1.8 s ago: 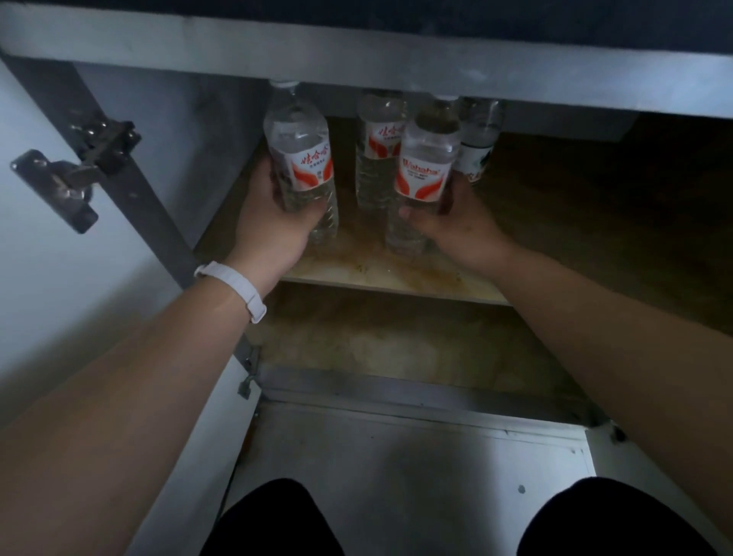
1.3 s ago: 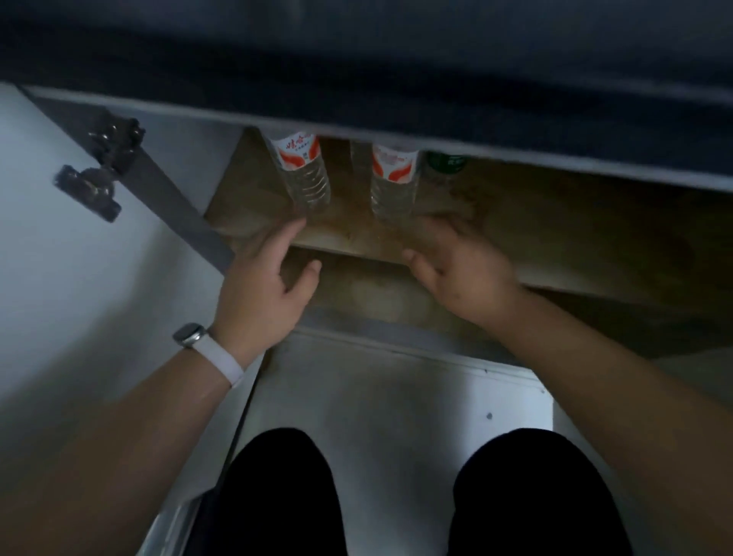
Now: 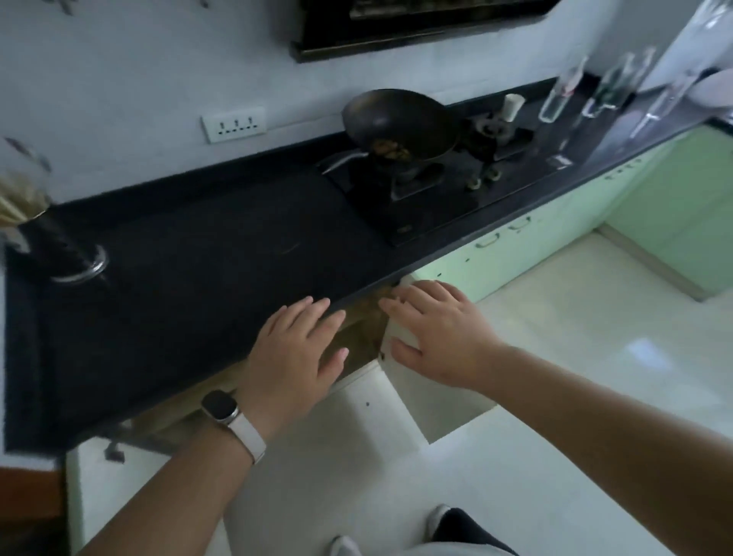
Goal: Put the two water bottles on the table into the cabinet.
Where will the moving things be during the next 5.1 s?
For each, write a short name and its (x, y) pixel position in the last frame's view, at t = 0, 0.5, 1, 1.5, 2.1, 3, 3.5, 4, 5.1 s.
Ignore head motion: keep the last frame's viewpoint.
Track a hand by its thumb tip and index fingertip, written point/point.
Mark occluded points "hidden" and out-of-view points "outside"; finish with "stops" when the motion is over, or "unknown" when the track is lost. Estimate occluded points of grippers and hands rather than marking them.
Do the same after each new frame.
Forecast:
left hand: (340, 348)/(336, 316) (561, 303)/(553, 272) outside outside outside outside outside (680, 76)/(668, 69) (574, 91)/(556, 89)
right hand: (389, 336)/(386, 306) (631, 310)/(627, 277) outside outside outside outside outside (722, 72)/(714, 64) (617, 82)/(616, 78)

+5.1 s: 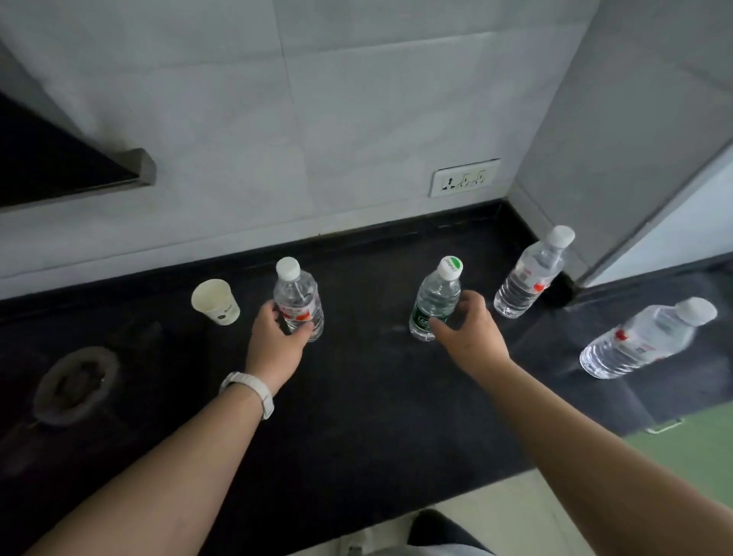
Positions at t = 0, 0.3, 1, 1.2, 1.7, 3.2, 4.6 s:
red-label water bottle: (298, 302) (297, 302) (292, 352) (253, 405) outside hidden hidden
green-label water bottle: (435, 300) (435, 298) (390, 305) (347, 335) outside hidden hidden
left hand: (312, 323)/(285, 303) (319, 312)/(288, 297) (315, 361)/(289, 347) (282, 414)/(245, 401) outside unknown
right hand: (430, 322)/(456, 298) (424, 315)/(444, 282) (384, 326)/(394, 288) (342, 366)/(347, 319) outside unknown

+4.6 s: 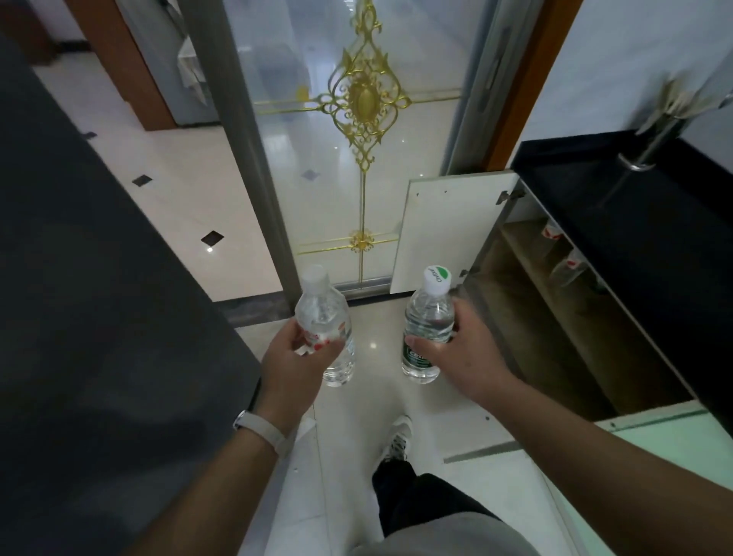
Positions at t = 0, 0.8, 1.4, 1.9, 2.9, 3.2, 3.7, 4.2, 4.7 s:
red-label water bottle: (325, 328) (460, 169) (492, 157) (517, 182) (535, 283) (552, 283) (587, 282) stops
green-label water bottle: (427, 327) (522, 198) (541, 195) (556, 223) (554, 311) (571, 308) (602, 307) (612, 307) (615, 310)
left hand: (345, 339)/(326, 317) (458, 195)/(456, 178) (491, 175)/(490, 168) (510, 200)/(517, 192) (531, 294)/(536, 285) (549, 289)/(554, 281) (588, 287)/(593, 276) (594, 290)/(597, 280) (582, 290)/(591, 275)
right hand: (407, 342)/(425, 308) (503, 204)/(528, 188) (521, 191)/(553, 195) (539, 214)/(572, 226) (541, 304)/(561, 309) (561, 301)/(578, 306) (597, 296)/(621, 303) (608, 295)/(635, 302) (595, 312)/(623, 323)

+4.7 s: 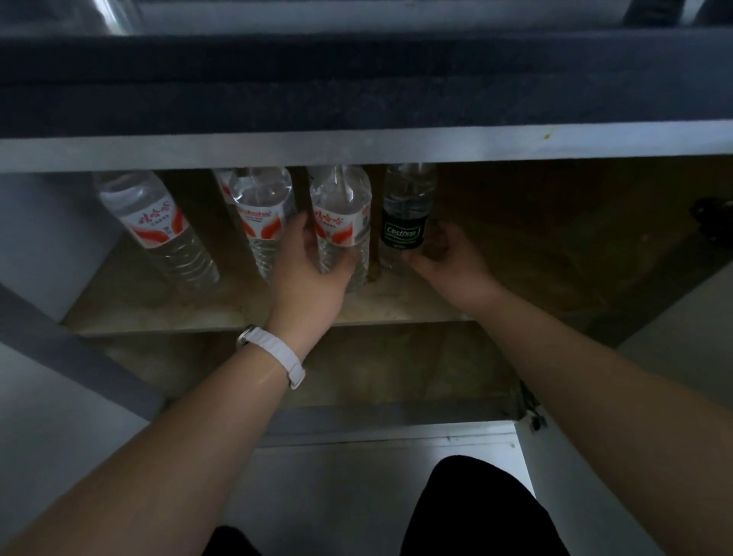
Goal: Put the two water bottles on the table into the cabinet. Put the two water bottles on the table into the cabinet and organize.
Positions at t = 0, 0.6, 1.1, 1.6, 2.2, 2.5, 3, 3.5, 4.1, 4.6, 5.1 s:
red-label water bottle: (341, 224) (328, 217) hidden hidden hidden hidden hidden hidden hidden hidden hidden
left hand: (355, 247)/(327, 210) (300, 391)/(296, 338) unknown
right hand: (401, 252)/(431, 222) (442, 334)/(461, 316) unknown

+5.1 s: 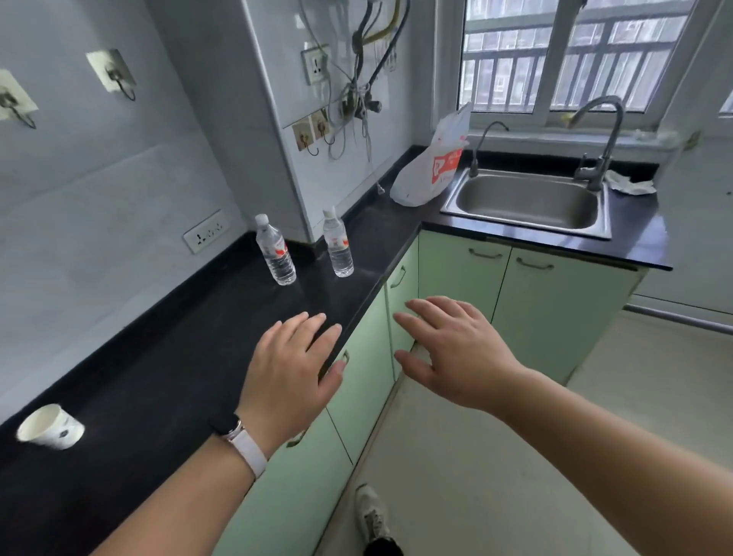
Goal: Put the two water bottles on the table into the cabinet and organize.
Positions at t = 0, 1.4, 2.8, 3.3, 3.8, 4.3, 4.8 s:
red-label water bottle: (275, 251) (275, 251) (278, 276) (255, 386) outside outside hidden
red-label water bottle: (338, 243) (338, 243) (318, 250) (293, 320) (265, 536) outside hidden
left hand: (337, 358)/(329, 331) (285, 253)/(271, 253) (294, 276)/(270, 277) (279, 376)/(245, 389) outside outside unknown
right hand: (399, 354)/(402, 320) (349, 242)/(352, 225) (326, 262)/(314, 245) (310, 338)/(286, 317) outside/(252, 538) outside unknown

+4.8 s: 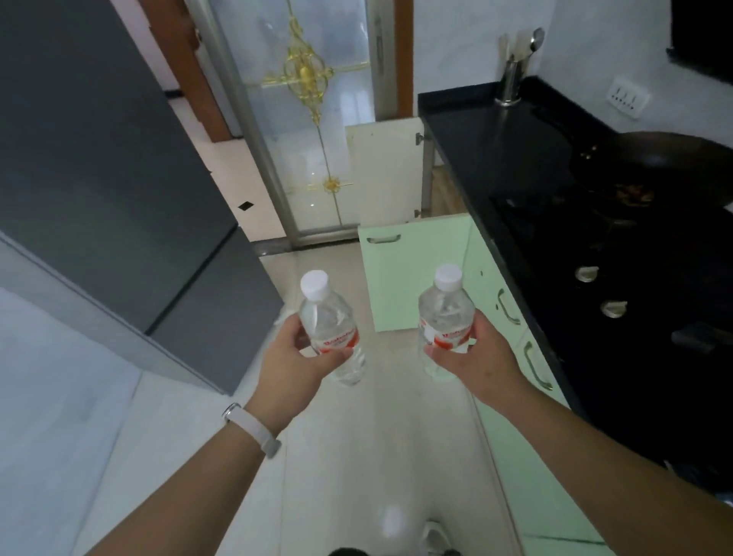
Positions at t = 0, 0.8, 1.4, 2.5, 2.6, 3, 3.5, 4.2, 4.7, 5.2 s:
red-label water bottle: (331, 328) (224, 233) (222, 188) (336, 105) (345, 104) (361, 96) (388, 113) (421, 180) (444, 200) (468, 208)
red-label water bottle: (446, 322) (292, 214) (279, 174) (370, 114) (375, 112) (378, 104) (398, 126) (428, 197) (450, 217) (473, 223)
left hand: (348, 354)/(329, 320) (239, 246)/(225, 233) (234, 200)/(227, 189) (338, 118)/(339, 107) (345, 117)/(348, 107) (358, 106)/(366, 99) (382, 123)/(393, 116) (415, 190)/(425, 182) (438, 208)/(449, 199) (463, 212)/(477, 204)
right hand: (424, 349)/(444, 318) (284, 235)/(293, 215) (269, 191)/(280, 176) (358, 124)/(373, 116) (364, 122)/(377, 113) (368, 111)/(384, 108) (391, 131)/(403, 131) (421, 200)/(430, 200) (444, 218)/(454, 220) (470, 221)/(478, 226)

